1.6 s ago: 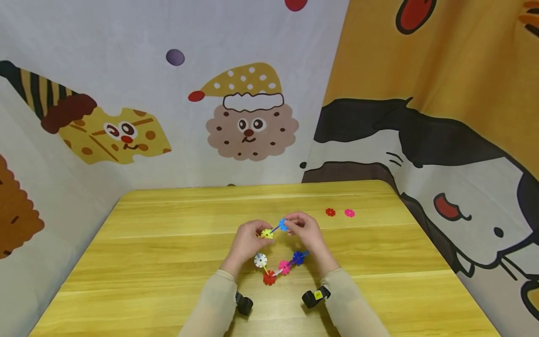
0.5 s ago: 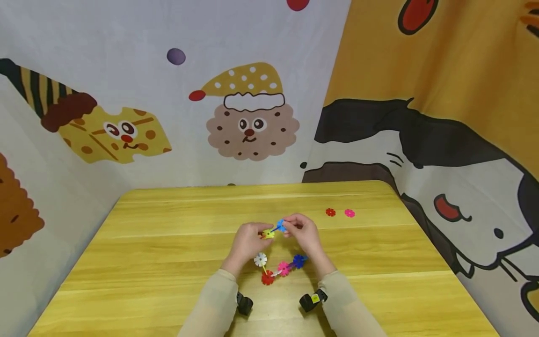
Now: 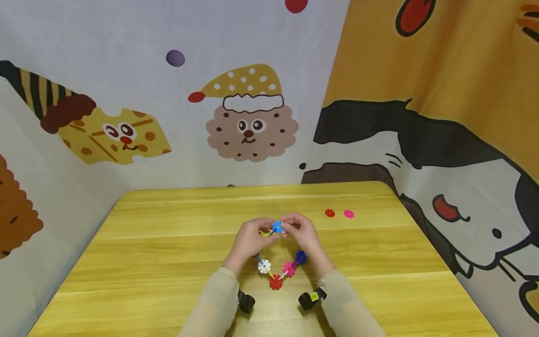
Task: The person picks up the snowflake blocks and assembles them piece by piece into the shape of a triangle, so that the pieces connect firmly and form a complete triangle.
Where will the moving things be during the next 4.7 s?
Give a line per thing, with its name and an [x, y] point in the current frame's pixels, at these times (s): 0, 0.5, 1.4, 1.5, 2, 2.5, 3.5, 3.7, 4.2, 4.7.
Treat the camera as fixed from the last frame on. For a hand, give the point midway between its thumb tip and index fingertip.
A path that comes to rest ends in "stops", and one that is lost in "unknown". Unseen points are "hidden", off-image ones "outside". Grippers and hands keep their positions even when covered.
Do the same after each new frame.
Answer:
red snowflake block: [330, 213] [330, 213] [329, 213] [330, 213] [328, 215] [323, 224] [287, 225] [285, 224] stops
right hand: [283, 223] [284, 223] [332, 215] [332, 215] [331, 215] [326, 225] [291, 222] [289, 222] [288, 224] [285, 223]

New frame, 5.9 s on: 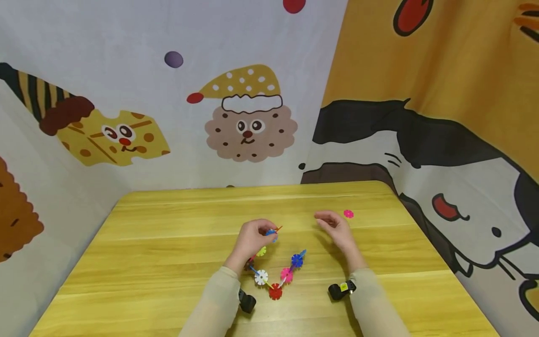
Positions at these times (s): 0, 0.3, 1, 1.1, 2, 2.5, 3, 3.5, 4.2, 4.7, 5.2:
light blue snowflake block: [272, 235] [271, 236] [270, 238] [270, 238] [271, 241] [270, 242] [271, 242] [272, 244] [272, 244] [268, 245] [263, 247]
pink snowflake block: [349, 213] [349, 214] [349, 214] [348, 214] [338, 223] [307, 229] [287, 225] [281, 228] [281, 228] [276, 227] [271, 229]
right hand: [319, 219] [345, 216] [352, 214] [352, 214] [340, 223] [310, 226] [290, 223] [283, 225] [284, 224] [288, 222] [307, 244]

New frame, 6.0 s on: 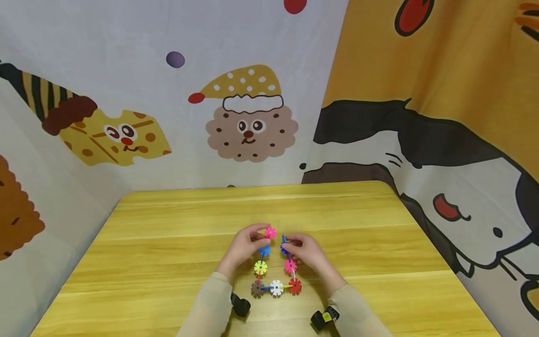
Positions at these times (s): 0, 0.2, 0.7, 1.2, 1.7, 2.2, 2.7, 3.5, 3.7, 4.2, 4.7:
right hand: [285, 243] [285, 240] [282, 239] [278, 242] [275, 244] stops

